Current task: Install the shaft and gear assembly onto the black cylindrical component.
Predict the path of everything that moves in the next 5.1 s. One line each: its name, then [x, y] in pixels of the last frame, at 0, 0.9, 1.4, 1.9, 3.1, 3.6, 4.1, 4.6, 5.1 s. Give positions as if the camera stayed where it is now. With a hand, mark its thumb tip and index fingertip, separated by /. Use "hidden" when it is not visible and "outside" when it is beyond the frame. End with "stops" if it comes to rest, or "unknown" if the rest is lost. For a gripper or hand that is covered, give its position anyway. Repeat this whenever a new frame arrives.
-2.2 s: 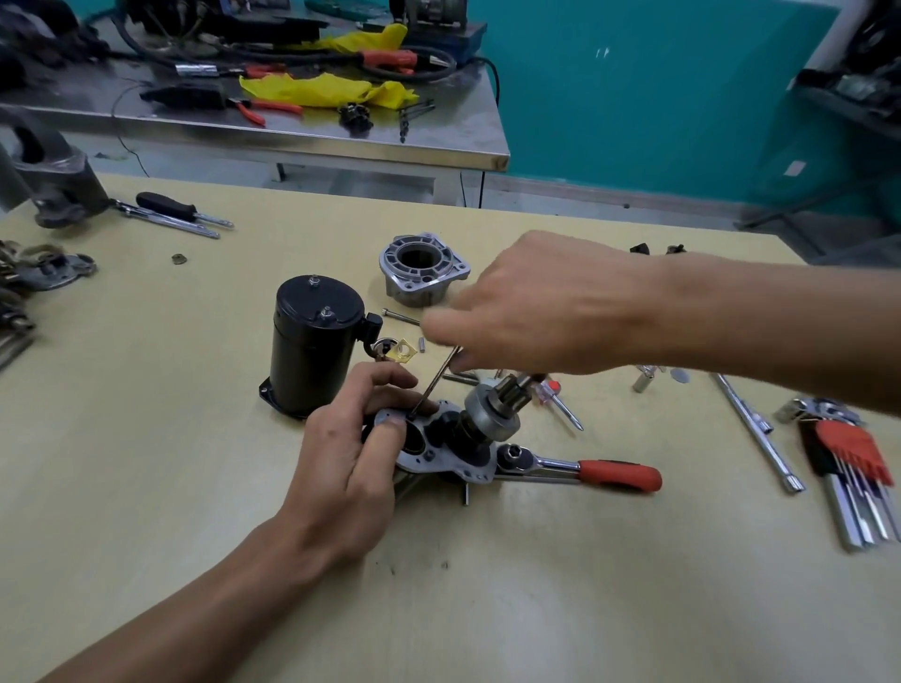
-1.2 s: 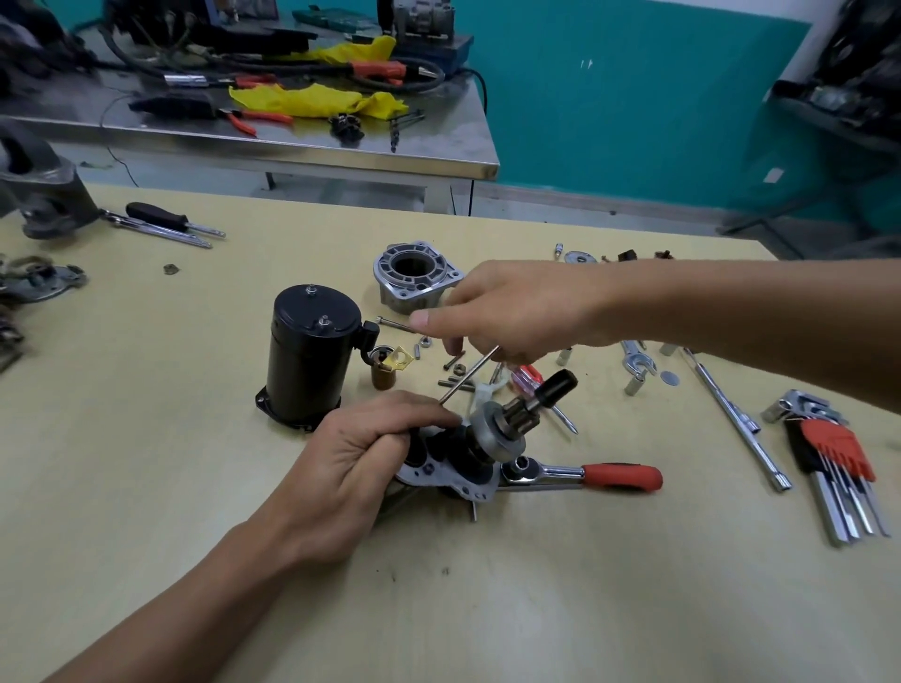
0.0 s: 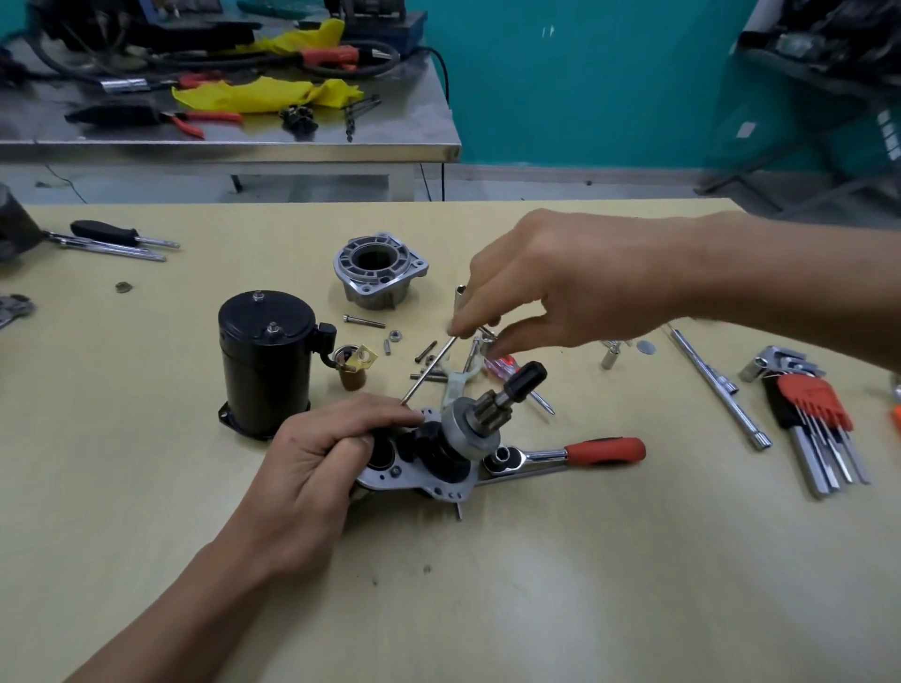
shaft and gear assembly: [441, 448] [441, 449] [440, 445] [435, 440] [428, 422] [433, 425] stops
left hand: [362, 432]/[424, 420] [359, 429]/[427, 413] [359, 423]/[423, 411] [358, 425]/[373, 405] [427, 439]/[410, 408] [418, 399]/[408, 407] [420, 408]/[417, 406] stops
right hand: [483, 348]/[443, 319] [445, 332]/[464, 357] [444, 308]/[446, 329] [445, 302]/[440, 320] [447, 302]/[457, 324] [438, 312]/[441, 326] [433, 308]/[452, 348] [451, 307]/[519, 340] [441, 318]/[488, 355]

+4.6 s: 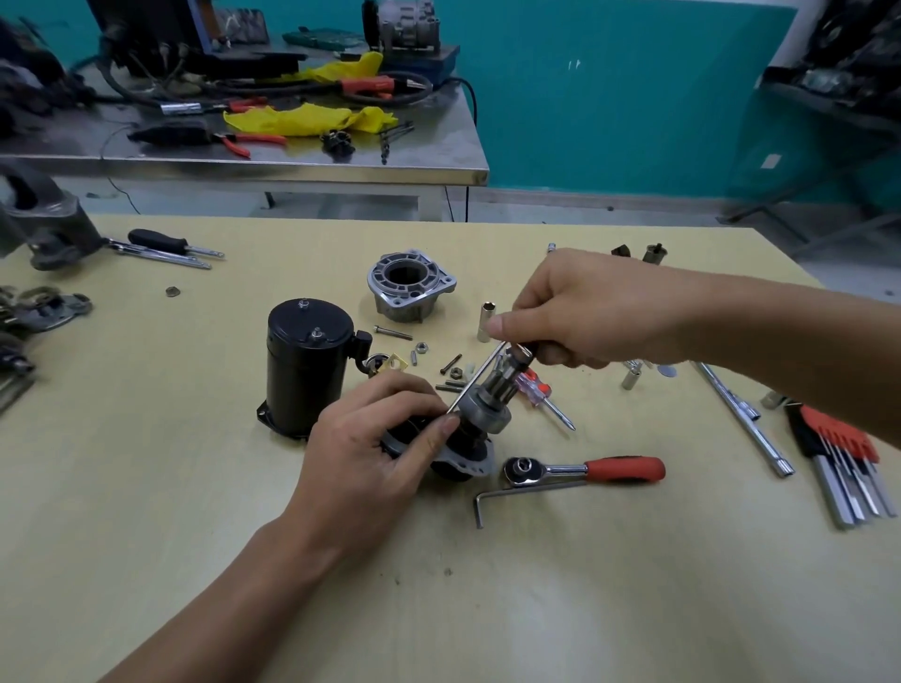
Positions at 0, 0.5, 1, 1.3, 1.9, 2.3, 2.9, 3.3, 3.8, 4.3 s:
thin silver hex key: [479, 375] [477, 376] [473, 380] [462, 365] [484, 376] [485, 388] [466, 387] [453, 395] [461, 383] [483, 374]
left hand: [448, 414]/[445, 414] [451, 415]/[445, 414] [446, 412]/[443, 414] [443, 408]/[437, 412] [447, 412]/[444, 411] [442, 408]/[440, 408] [465, 440]/[444, 406] [464, 438]/[444, 410] [447, 410]/[441, 409] [444, 407]/[439, 414]
right hand: [482, 320]/[547, 354] [473, 330]/[517, 367] [484, 343]/[489, 340] [473, 334]/[505, 354] [470, 327]/[513, 350] [484, 352]/[491, 348] [488, 341]/[496, 351] [474, 353]/[478, 360] [457, 343]/[474, 364] [492, 326]/[481, 337]

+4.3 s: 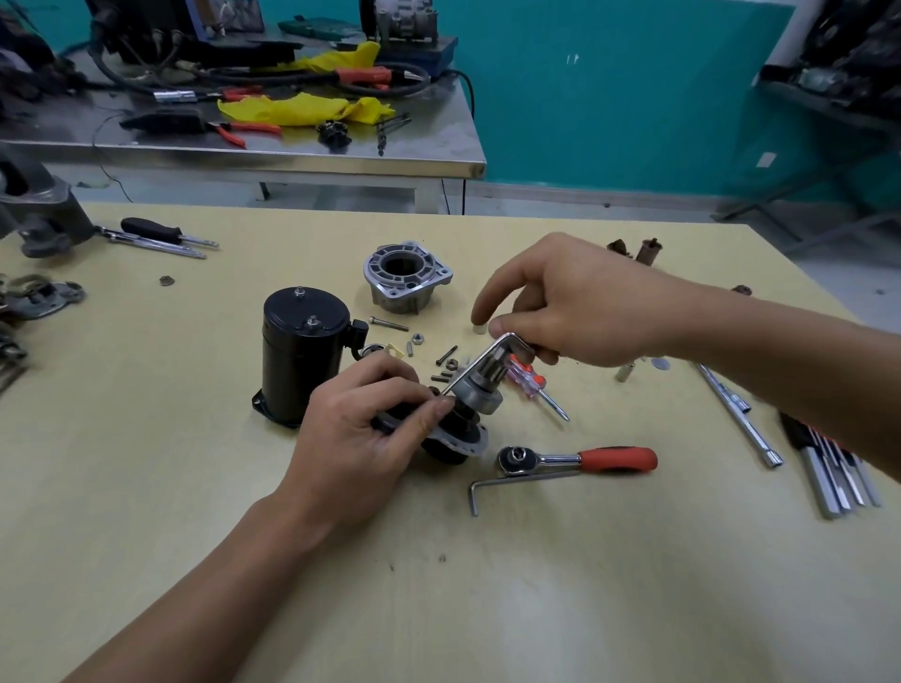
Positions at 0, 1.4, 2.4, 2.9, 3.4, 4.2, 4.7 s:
thin silver hex key: [479, 363] [454, 358] [457, 359] [449, 376] [460, 380] [481, 358] [591, 336]
left hand: [440, 396]/[435, 403] [435, 394]/[430, 400] [434, 391]/[430, 402] [434, 400]/[431, 404] [434, 405]/[434, 407] [453, 433]/[431, 377] [449, 468]/[428, 385]
right hand: [488, 316]/[477, 326] [458, 302]/[486, 336] [464, 327]/[476, 306] [445, 328]/[491, 320] [465, 329]/[463, 325] [495, 256]/[498, 280] [634, 298]/[638, 346]

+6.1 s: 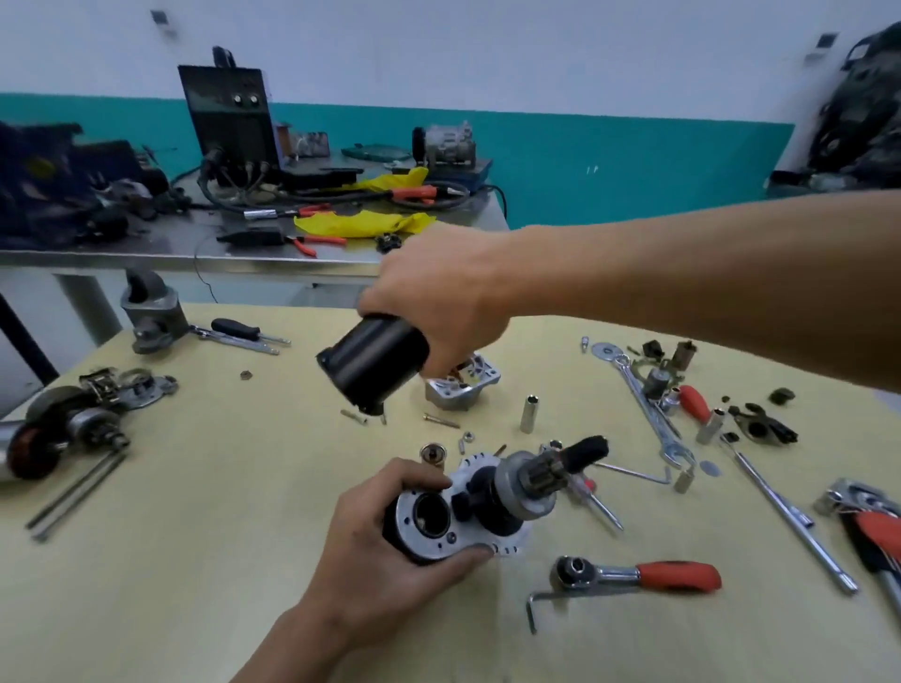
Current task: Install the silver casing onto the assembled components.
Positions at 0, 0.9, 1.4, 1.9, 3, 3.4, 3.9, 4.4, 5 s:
shaft and gear assembly: [490, 501] [564, 315] [556, 335] [502, 364] [523, 385] [527, 397] [502, 460] [477, 496] [487, 497]
black cylindrical motor body: [380, 358] [588, 413] [581, 421] [554, 444] [570, 449] [569, 462] [516, 532] [487, 574] [489, 574]
left hand: [486, 548]/[449, 483] [593, 350]/[511, 343] [581, 362]/[521, 365] [466, 389]/[483, 396] [518, 400]/[508, 366] [516, 410]/[525, 384] [492, 512]/[504, 433] [438, 538]/[476, 475] [463, 540]/[480, 478]
right hand: [430, 361]/[402, 317] [551, 448]/[574, 372] [548, 430]/[569, 383] [532, 461]/[544, 407] [550, 447]/[557, 396] [554, 444]/[549, 403] [479, 505]/[495, 424] [457, 512]/[457, 440] [459, 525]/[470, 448]

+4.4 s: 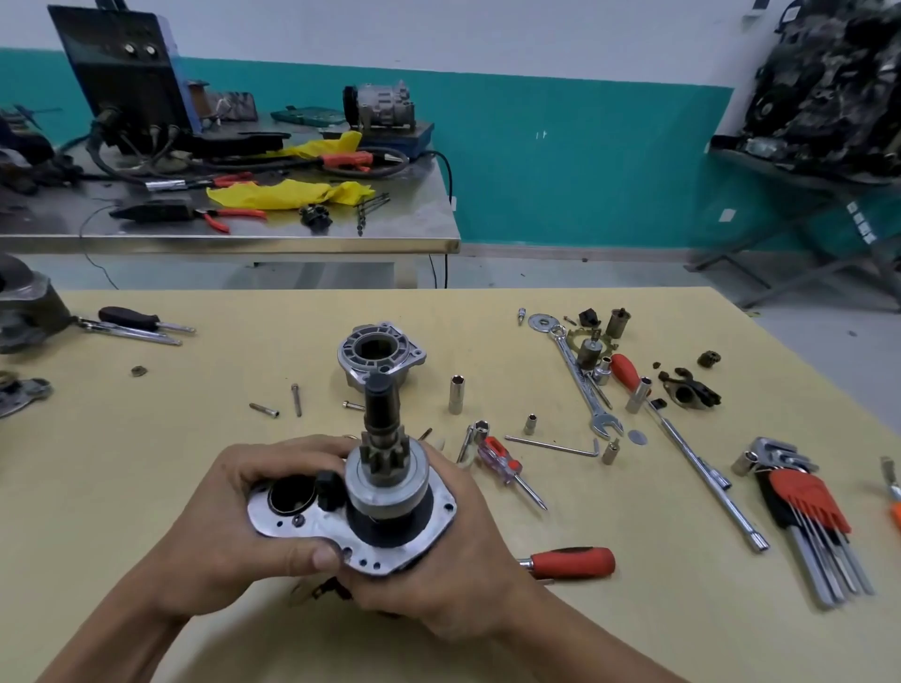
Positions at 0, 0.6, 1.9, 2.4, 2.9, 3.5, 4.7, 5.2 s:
shaft and gear assembly: [373, 501] [379, 504] [402, 503] [423, 504] [496, 486] [605, 455] [502, 456] [582, 436]
black cylindrical motor body: [394, 580] [397, 579] [409, 589] [429, 590] [479, 578] [559, 545] [489, 543] [551, 517]
copper-colored solenoid plunger: hidden hidden hidden hidden [320, 463] [342, 447] [390, 396] hidden
left hand: [330, 552]/[366, 481] [350, 556]/[371, 484] [384, 544]/[395, 474] [409, 546]/[411, 477] [460, 597]/[430, 410] [365, 459]/[372, 433] [412, 398]/[387, 376] [459, 495]/[411, 475]
right hand: [351, 521]/[353, 439] [351, 536]/[368, 447] [452, 458]/[389, 479] [464, 463]/[406, 491] [496, 489]/[505, 475] [629, 448]/[576, 443] [534, 438]/[497, 461] [605, 429]/[561, 423]

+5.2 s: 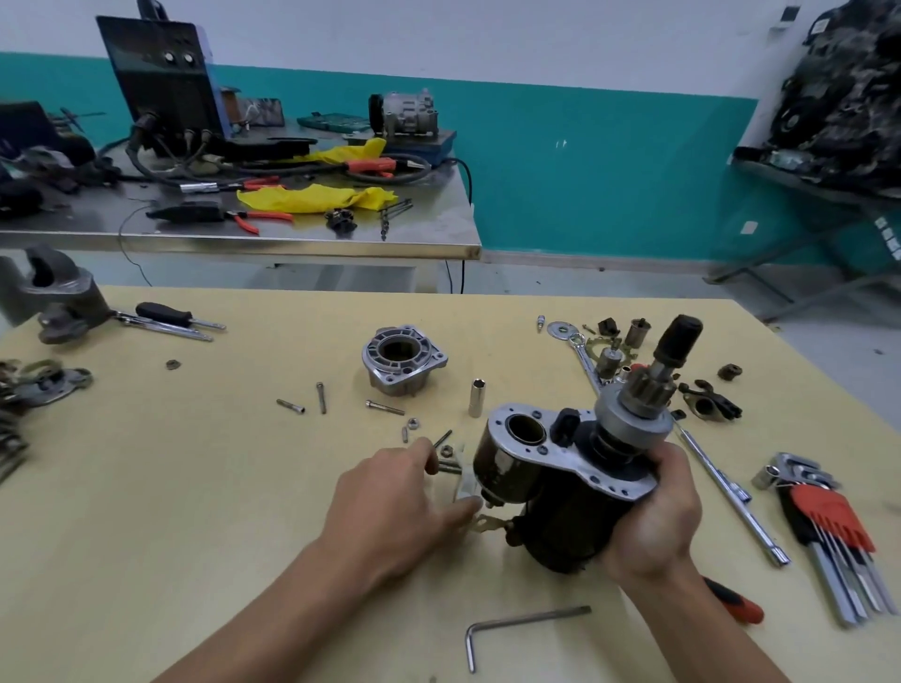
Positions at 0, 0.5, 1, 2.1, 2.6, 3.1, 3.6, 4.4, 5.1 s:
shaft and gear assembly: [602, 442] [481, 420] [333, 442] hidden hidden hidden hidden [325, 451] [374, 444]
black cylindrical motor body: [570, 521] [484, 521] [347, 528] [349, 571] [349, 571] [349, 571] [349, 571] [354, 551] [395, 517]
copper-colored solenoid plunger: hidden hidden hidden [335, 418] [376, 419] [380, 433] [349, 426] [245, 440] [231, 419]
white plastic fork lever: [467, 480] [325, 372] [241, 408] [409, 367] [440, 377] [421, 391] [397, 403] [277, 416] [312, 410]
left hand: [480, 496]/[432, 474] [319, 397]/[332, 418] [235, 441]/[248, 463] [383, 412]/[363, 414] [435, 438]/[405, 302] [442, 459]/[425, 342] [411, 421]/[398, 372] [243, 427]/[264, 443] [245, 382]/[276, 417]
right hand: [626, 437]/[582, 429] [511, 424]/[476, 440] [376, 457]/[354, 466] [360, 375]/[373, 403] [427, 357]/[429, 397] [407, 368]/[408, 408] [400, 377]/[392, 405] [287, 521]/[355, 472] [363, 492]/[394, 414]

